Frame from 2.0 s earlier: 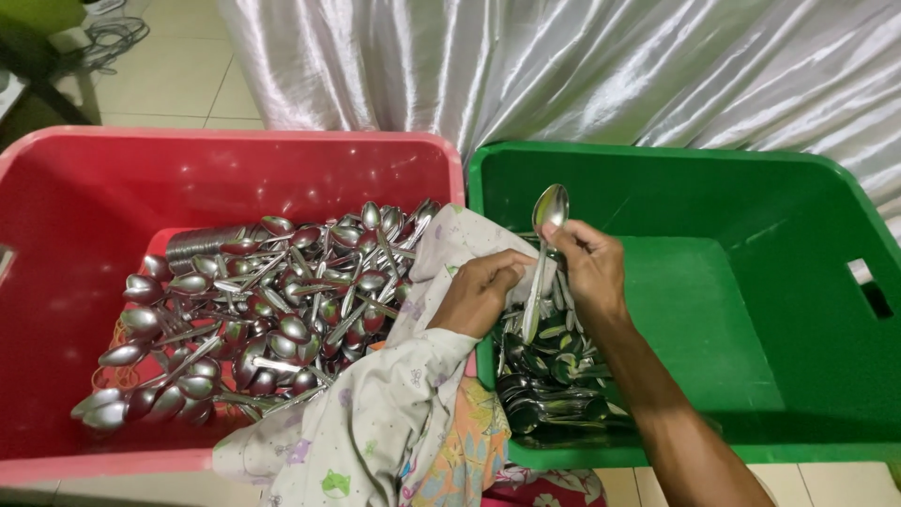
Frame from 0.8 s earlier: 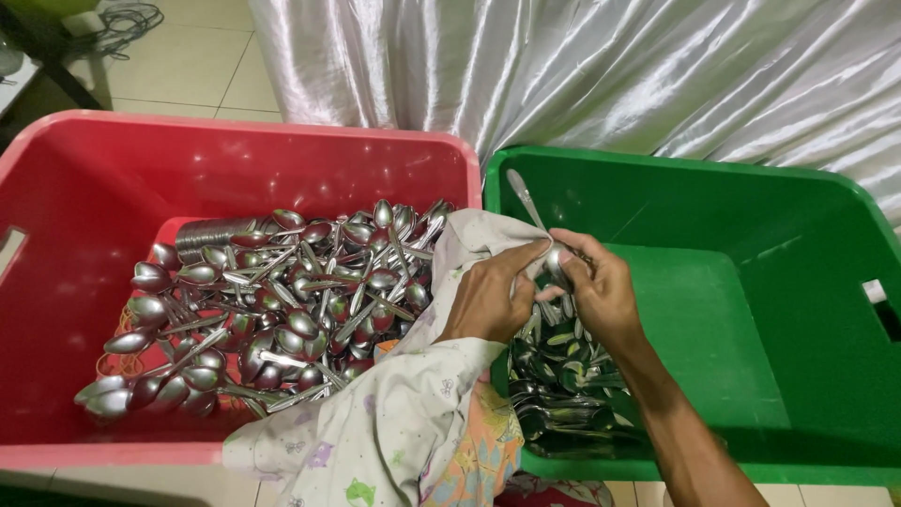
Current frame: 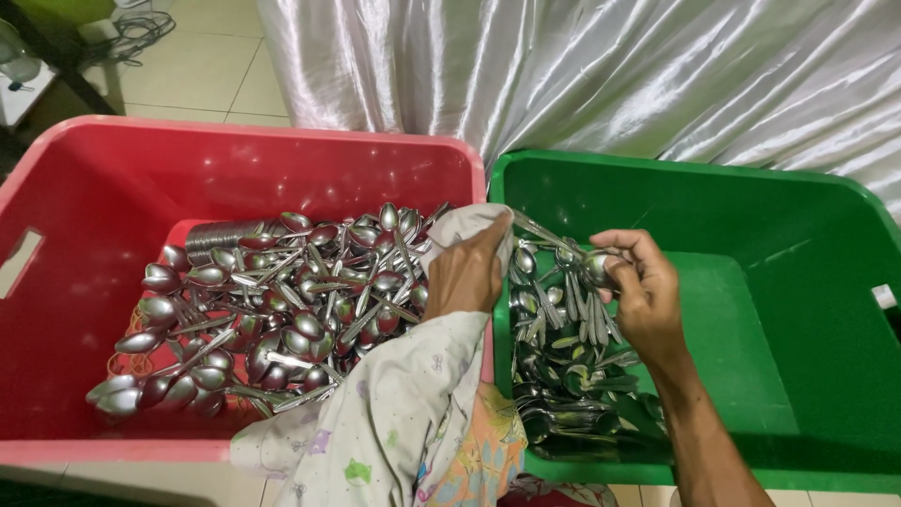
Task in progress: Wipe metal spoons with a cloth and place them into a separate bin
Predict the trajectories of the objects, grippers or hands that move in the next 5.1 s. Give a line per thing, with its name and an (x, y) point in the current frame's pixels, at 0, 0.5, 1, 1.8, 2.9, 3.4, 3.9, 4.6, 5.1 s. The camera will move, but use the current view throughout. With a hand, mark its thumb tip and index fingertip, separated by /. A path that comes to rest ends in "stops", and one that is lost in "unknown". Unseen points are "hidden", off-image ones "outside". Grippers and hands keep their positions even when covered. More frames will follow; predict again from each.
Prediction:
white patterned cloth: (401, 375) (405, 370) (394, 357) (409, 374) (427, 374) (399, 372) (396, 372) stops
metal spoon: (563, 245) (522, 230) (516, 231) hidden hidden hidden hidden hidden hidden
left hand: (487, 254)/(502, 218) (510, 272)/(514, 234) (458, 236)/(454, 204) (507, 271)/(518, 238) (509, 270)/(514, 248) (490, 268)/(494, 235) (485, 273)/(491, 239) (487, 267)/(490, 235) (471, 251)/(466, 221)
right hand: (612, 260)/(596, 238) (573, 240)/(558, 243) (562, 245)/(558, 248) (480, 241)/(443, 229) (537, 250)/(540, 258) (578, 210)/(571, 224) (537, 307)/(544, 308) (576, 283)/(579, 263) (533, 258)/(526, 252)

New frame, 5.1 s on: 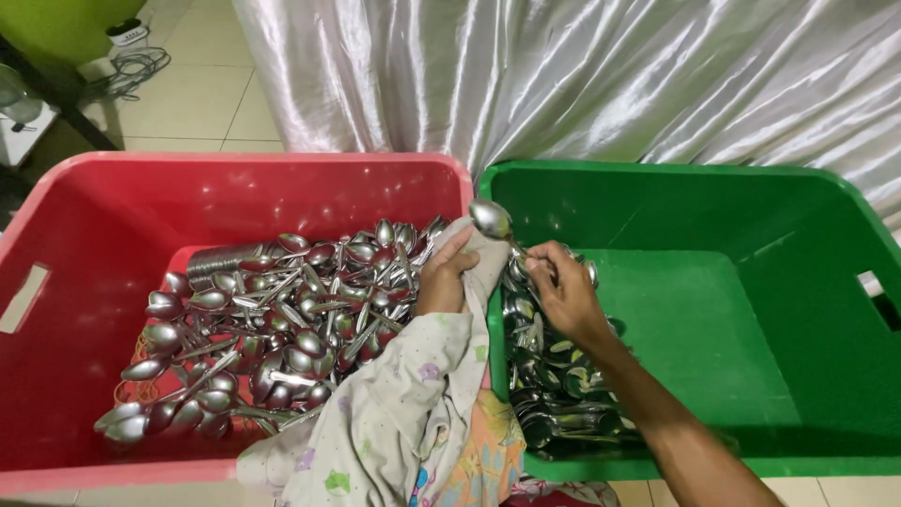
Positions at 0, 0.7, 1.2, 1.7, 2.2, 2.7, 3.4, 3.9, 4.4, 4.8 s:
white patterned cloth: (401, 375) (409, 373) (423, 359) (399, 355) (382, 291) (402, 307) (427, 336) (436, 346) (429, 349) (430, 354)
metal spoon: (515, 246) (567, 210) (569, 95) (470, 88) (525, 70) (572, 79) (532, 208) (511, 245) (509, 253) (516, 254)
left hand: (471, 259)/(465, 230) (494, 269)/(509, 229) (439, 283)/(448, 247) (246, 253)/(247, 226) (379, 212)/(393, 221) (329, 313)/(349, 331) (445, 205)/(452, 224) (438, 236)/(460, 236) (430, 236)/(446, 239) (441, 247)/(453, 240)
right hand: (531, 263)/(524, 258) (550, 256)/(544, 217) (548, 151)/(556, 157) (487, 133)/(506, 144) (539, 129)/(546, 139) (580, 126)/(586, 134) (539, 220)/(535, 227) (515, 253)/(512, 271) (512, 260)/(511, 280) (538, 261)/(522, 237)

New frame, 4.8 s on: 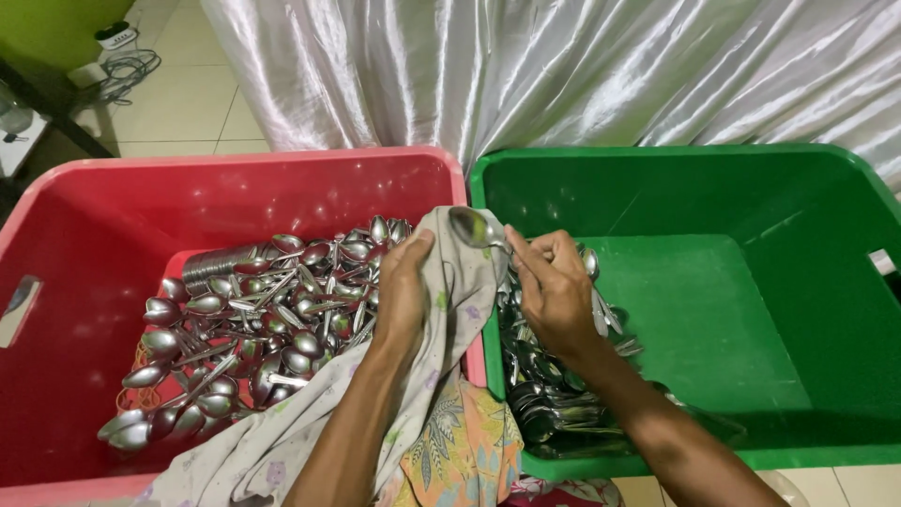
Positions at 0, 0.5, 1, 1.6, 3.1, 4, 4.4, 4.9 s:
white patterned cloth: (420, 352) (383, 372) (369, 372) (369, 368) (360, 383) (368, 375) (362, 378) (361, 376)
metal spoon: (503, 246) (502, 241) (489, 251) (491, 257) (506, 264) (492, 244) (471, 245) (508, 242)
left hand: (425, 242)/(439, 235) (452, 247)/(480, 252) (468, 262)/(464, 221) (453, 249)/(455, 215) (479, 268)/(505, 273) (460, 254)/(470, 243) (447, 255)/(460, 247) (459, 256)/(467, 249)
right hand: (525, 253)/(508, 228) (518, 258)/(508, 233) (499, 275)/(487, 251) (502, 273)/(485, 256) (530, 237)/(521, 230) (522, 252)/(506, 230) (482, 267)/(473, 246) (550, 234)/(541, 236)

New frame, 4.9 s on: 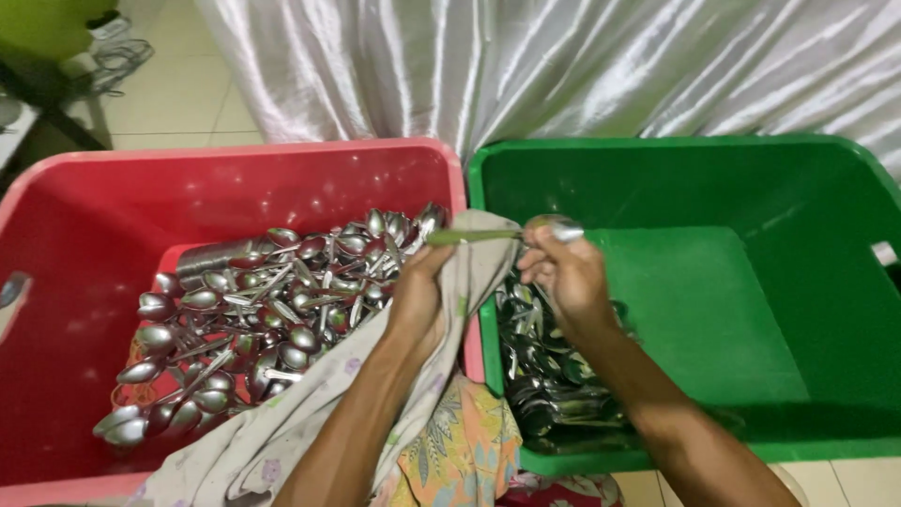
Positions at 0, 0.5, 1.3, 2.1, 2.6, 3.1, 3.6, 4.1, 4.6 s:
white patterned cloth: (359, 369) (365, 369) (402, 354) (487, 350) (604, 318) (649, 314) (678, 312) (691, 306) (689, 304)
metal spoon: (507, 234) (503, 221) (372, 228) hidden hidden hidden hidden hidden hidden
left hand: (457, 248)/(465, 241) (485, 257)/(482, 222) (374, 215)/(400, 229) (366, 283)/(342, 313) (554, 316)/(562, 296) (599, 248)/(592, 242) (536, 280)/(533, 284) (530, 279)/(525, 280) (556, 241)/(530, 225)
right hand: (549, 226)/(540, 228) (548, 221)/(532, 222) (543, 263)/(532, 254) (703, 213)/(710, 220) (836, 177)/(831, 175) unknown

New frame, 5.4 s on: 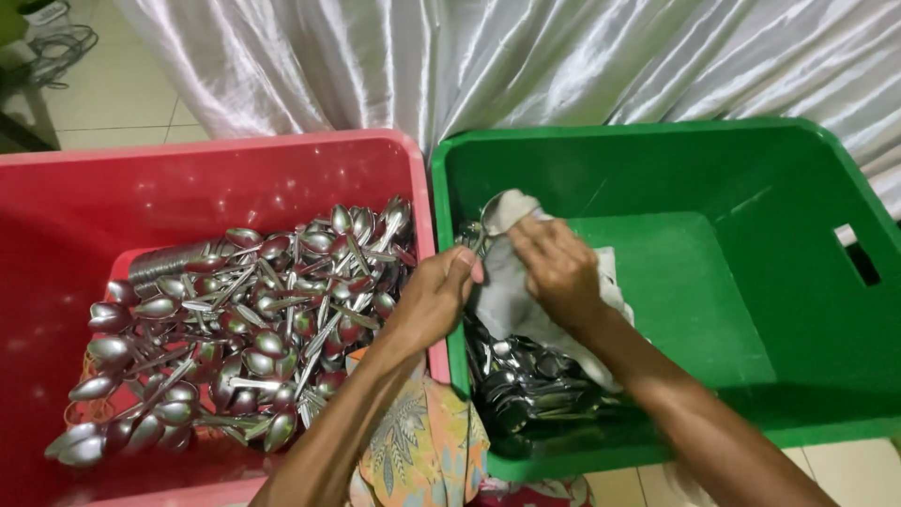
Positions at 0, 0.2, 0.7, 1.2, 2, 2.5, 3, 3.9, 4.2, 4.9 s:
white patterned cloth: (535, 299) (536, 298) (574, 282) (548, 304) (566, 314) (551, 339) (546, 325) (668, 261) (672, 277) (651, 283)
metal spoon: (480, 245) (479, 249) (486, 239) (502, 259) (521, 303) (476, 286) (484, 286) (343, 261) hidden hidden
left hand: (466, 257)/(480, 289) (465, 262)/(480, 289) (469, 265)/(482, 273) (489, 273)/(493, 291) (491, 249)/(488, 241) (434, 219)/(436, 233) (459, 237)/(456, 230) (296, 218)/(312, 234) (327, 258)/(298, 258) (512, 332)/(504, 330)
right hand: (529, 248)/(506, 240) (526, 258)/(503, 244) (595, 209)/(598, 189) (543, 240)/(524, 220) (507, 278)/(513, 297) (494, 316)/(503, 334) (505, 271)/(490, 277) (802, 151)/(778, 155) (763, 171)/(763, 174) (657, 195)/(660, 197)

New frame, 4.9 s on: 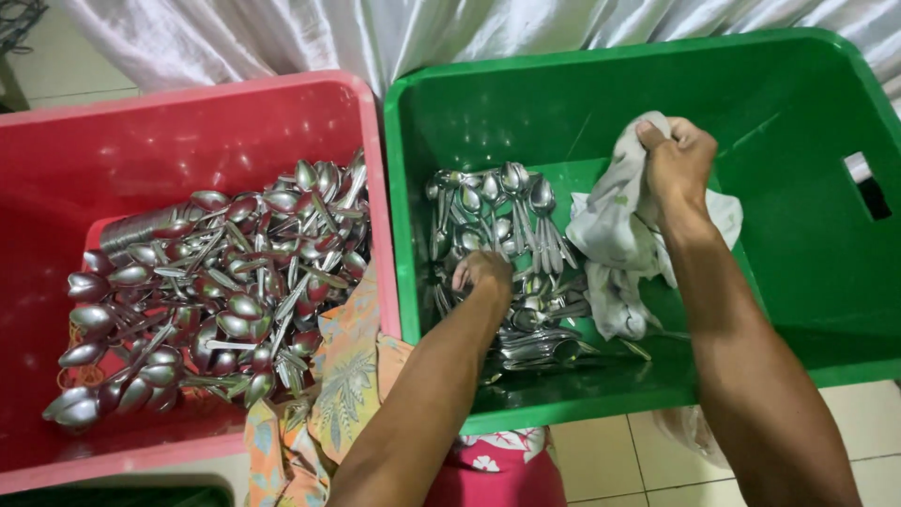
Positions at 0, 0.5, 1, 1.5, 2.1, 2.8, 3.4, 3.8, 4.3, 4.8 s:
white patterned cloth: (631, 228) (644, 220) (549, 228) (515, 251) (528, 235) (541, 241) (545, 237) (543, 240) (526, 233) (534, 251)
metal spoon: hidden (483, 189) (428, 234) (469, 212) (469, 210) (468, 211) (457, 172) (462, 178) (451, 188) (448, 186)
left hand: (489, 283)/(482, 282) (492, 198)/(479, 186) (436, 177)/(453, 179) (473, 226)/(490, 231) (453, 217)/(479, 197) (469, 213)/(479, 211) (449, 188)/(456, 169) (461, 183)/(466, 175) (440, 170)/(436, 172) (427, 158)/(428, 163)
right hand: (640, 128)/(644, 130) (694, 90)/(694, 110) (562, 145)/(552, 149) (502, 179)/(494, 174) (528, 155)/(529, 152) (471, 192)/(470, 174) (482, 184)/(477, 174) (452, 214)/(449, 194) (493, 176)/(469, 195) (462, 215)/(491, 231)

